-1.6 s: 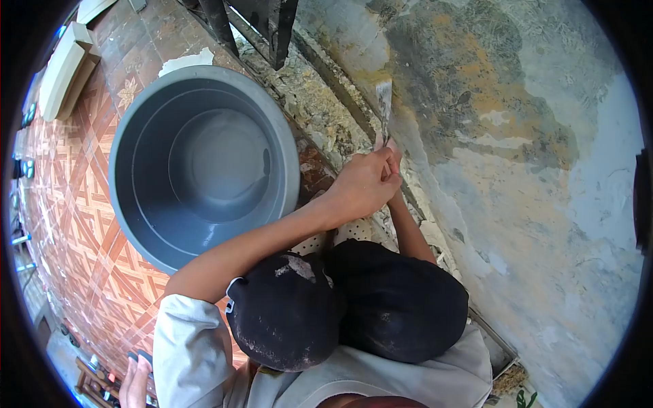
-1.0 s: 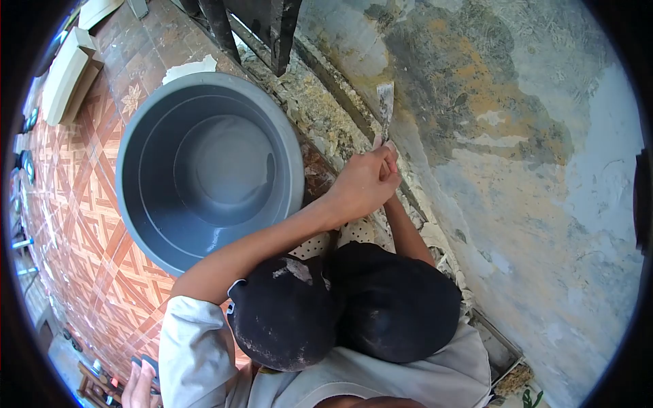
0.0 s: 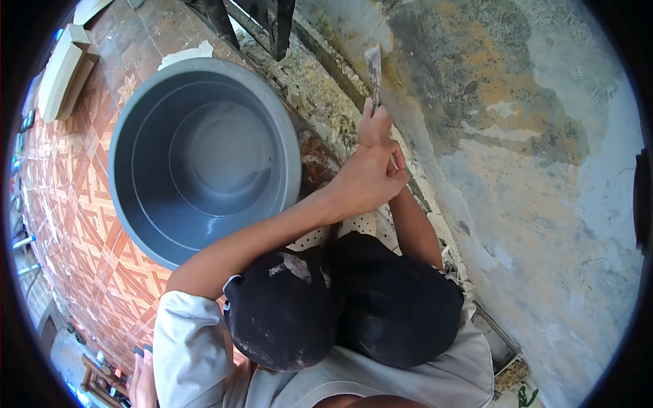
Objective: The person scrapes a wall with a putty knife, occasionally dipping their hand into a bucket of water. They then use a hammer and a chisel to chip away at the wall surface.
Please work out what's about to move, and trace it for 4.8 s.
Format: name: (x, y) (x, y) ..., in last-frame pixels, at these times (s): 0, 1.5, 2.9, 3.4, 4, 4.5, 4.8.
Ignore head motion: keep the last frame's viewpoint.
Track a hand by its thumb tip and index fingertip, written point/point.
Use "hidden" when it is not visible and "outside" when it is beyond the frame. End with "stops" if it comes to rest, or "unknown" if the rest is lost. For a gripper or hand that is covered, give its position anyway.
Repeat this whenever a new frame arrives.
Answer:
metal putty knife with dark handle: (375, 86) (390, 137) (389, 102) (384, 99) (375, 94) (379, 93) (383, 88)
left hand: (399, 172)/(396, 165) (235, 148)/(231, 159) (358, 139)/(353, 130) (343, 149)/(346, 132) stops
right hand: (370, 100)/(371, 121) (382, 158)/(381, 159) (387, 120)/(385, 134) (384, 114)/(378, 128) (375, 104)/(364, 119) (381, 103)/(372, 121) (387, 97)/(382, 115)

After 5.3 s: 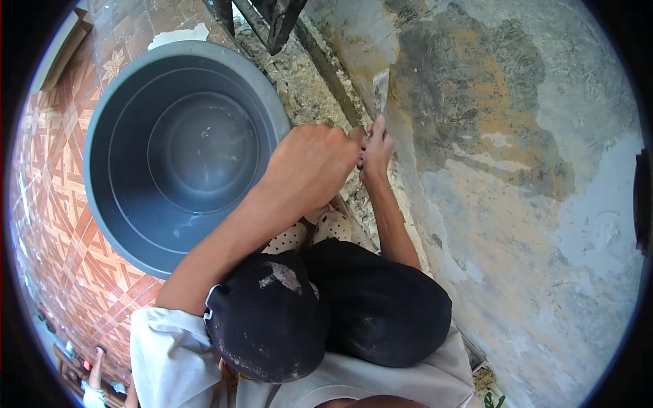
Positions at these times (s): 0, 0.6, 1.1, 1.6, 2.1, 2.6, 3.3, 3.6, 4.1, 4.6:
metal putty knife with dark handle: (381, 106) (374, 108) (375, 100) (379, 105) (379, 97) (350, 177) (354, 203) (370, 192) (386, 171) (421, 179)
left hand: (342, 155)/(340, 144) (341, 157)/(338, 146) (345, 153)/(339, 145) (346, 151)/(341, 142) (349, 154)/(341, 144) (343, 148)/(341, 139) (351, 148)/(348, 138) (350, 145)/(352, 134) stops
right hand: (383, 116)/(371, 133) (377, 116)/(364, 132) (380, 108)/(368, 125) (381, 115)/(368, 132) (384, 107)/(374, 126) (351, 175)/(349, 178) (354, 210)/(359, 212) (370, 202)/(374, 203) (384, 187)/(390, 181) (420, 187)/(424, 184)

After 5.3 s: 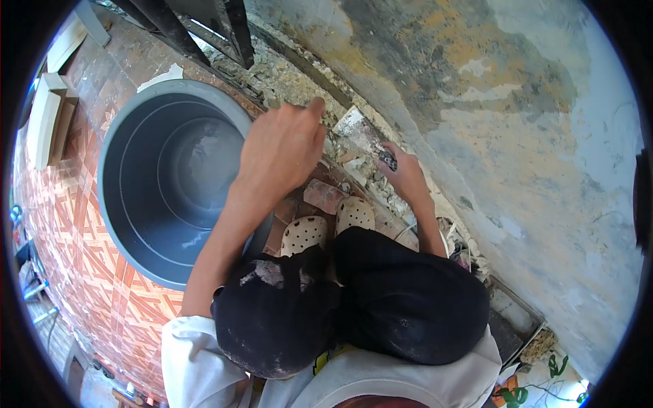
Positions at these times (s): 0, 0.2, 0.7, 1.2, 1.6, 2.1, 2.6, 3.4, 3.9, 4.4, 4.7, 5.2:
metal putty knife with dark handle: (371, 143) (379, 114) (362, 83) (373, 95) (379, 97) (376, 96) (377, 97) (373, 91) (369, 89) (366, 86) (370, 88) (374, 100)
right hand: (379, 162)/(384, 147) (375, 143)/(380, 133) (366, 101)/(372, 109) (364, 107)/(365, 114) (373, 112)/(379, 115) (369, 111)/(374, 112) (372, 112)/(378, 112) (371, 104)/(374, 105) (367, 102)/(370, 104) (366, 100)/(370, 101) (369, 100)/(372, 103) (370, 110)/(370, 113)

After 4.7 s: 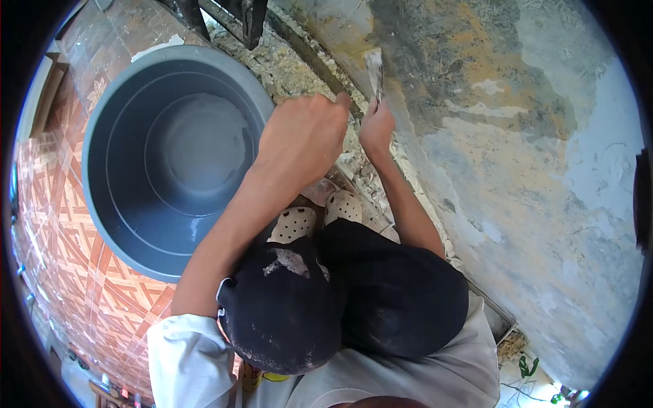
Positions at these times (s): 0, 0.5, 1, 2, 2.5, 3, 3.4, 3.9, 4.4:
metal putty knife with dark handle: (377, 86) (380, 98) (365, 72) (387, 69) (377, 66) (388, 73) (383, 58) (384, 111) (406, 99)
right hand: (376, 98)/(376, 101) (375, 108)/(374, 110) (365, 89)/(367, 95) (387, 96)/(396, 79) (372, 83)/(378, 75) (381, 89)/(389, 80) (378, 82)/(385, 72) (398, 126)/(397, 98) (430, 76)/(438, 73)

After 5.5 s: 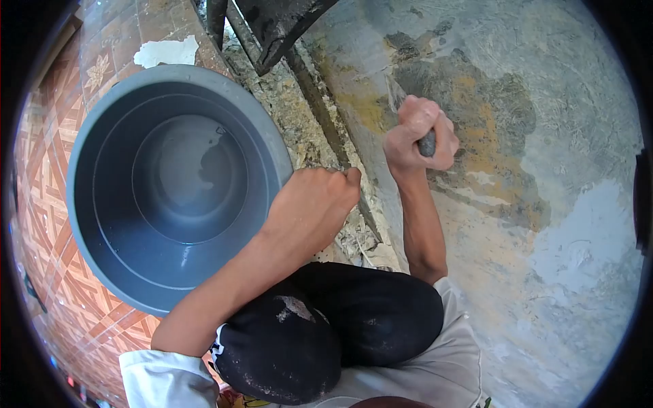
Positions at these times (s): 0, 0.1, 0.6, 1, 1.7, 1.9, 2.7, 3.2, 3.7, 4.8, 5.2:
metal putty knife with dark handle: (402, 108) (418, 112) (408, 108) (417, 109) (378, 125) (399, 106) (408, 120) (412, 126) (413, 155) (409, 196) (417, 201)
left hand: (335, 199)/(339, 182) (337, 197)/(339, 182) (332, 198)/(338, 184) (331, 199)/(339, 180) (336, 199)/(341, 179) (338, 197)/(341, 180) (345, 200)/(347, 185) (346, 202)/(344, 189) (361, 220)/(359, 215) (417, 99)/(414, 91) (394, 69)/(391, 65)
right hand: (424, 105)/(411, 106) (436, 121)/(420, 122) (438, 93)/(418, 107) (422, 71)/(414, 82) (353, 96)/(361, 127) (360, 89)/(363, 116) (366, 99)/(371, 129) (367, 106)/(377, 138) (383, 131)/(383, 140) (409, 183)/(391, 196) (418, 186)/(401, 203)

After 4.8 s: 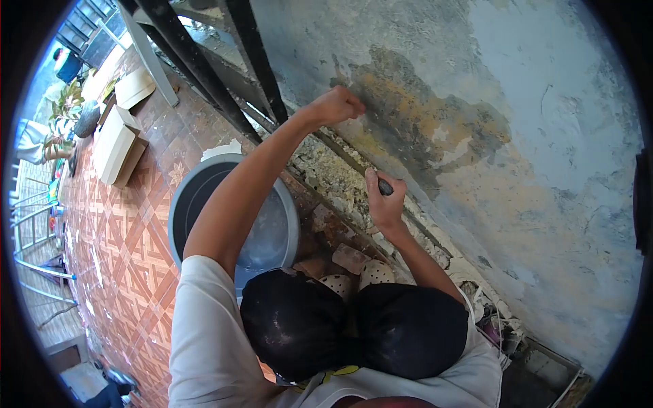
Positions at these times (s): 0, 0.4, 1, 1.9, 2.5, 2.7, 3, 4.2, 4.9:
metal putty knife with dark handle: (380, 182) (387, 182) (333, 117) (312, 137) (320, 130) (326, 130) (322, 134) (341, 132) (329, 133)
left hand: (360, 113)/(363, 109) (334, 105)/(338, 103) (317, 188)/(313, 189) (316, 195)/(316, 198) (315, 197)/(315, 199) (318, 201)/(317, 202) (314, 196)/(314, 198) (316, 200)/(317, 200) (314, 198)/(312, 199)
right hand: (368, 171)/(368, 188) (376, 170)/(376, 189) (342, 96)/(346, 113) (301, 134)/(306, 143) (313, 120)/(318, 127) (326, 122)/(329, 132) (318, 126)/(323, 136) (343, 126)/(345, 138) (321, 121)/(329, 137)

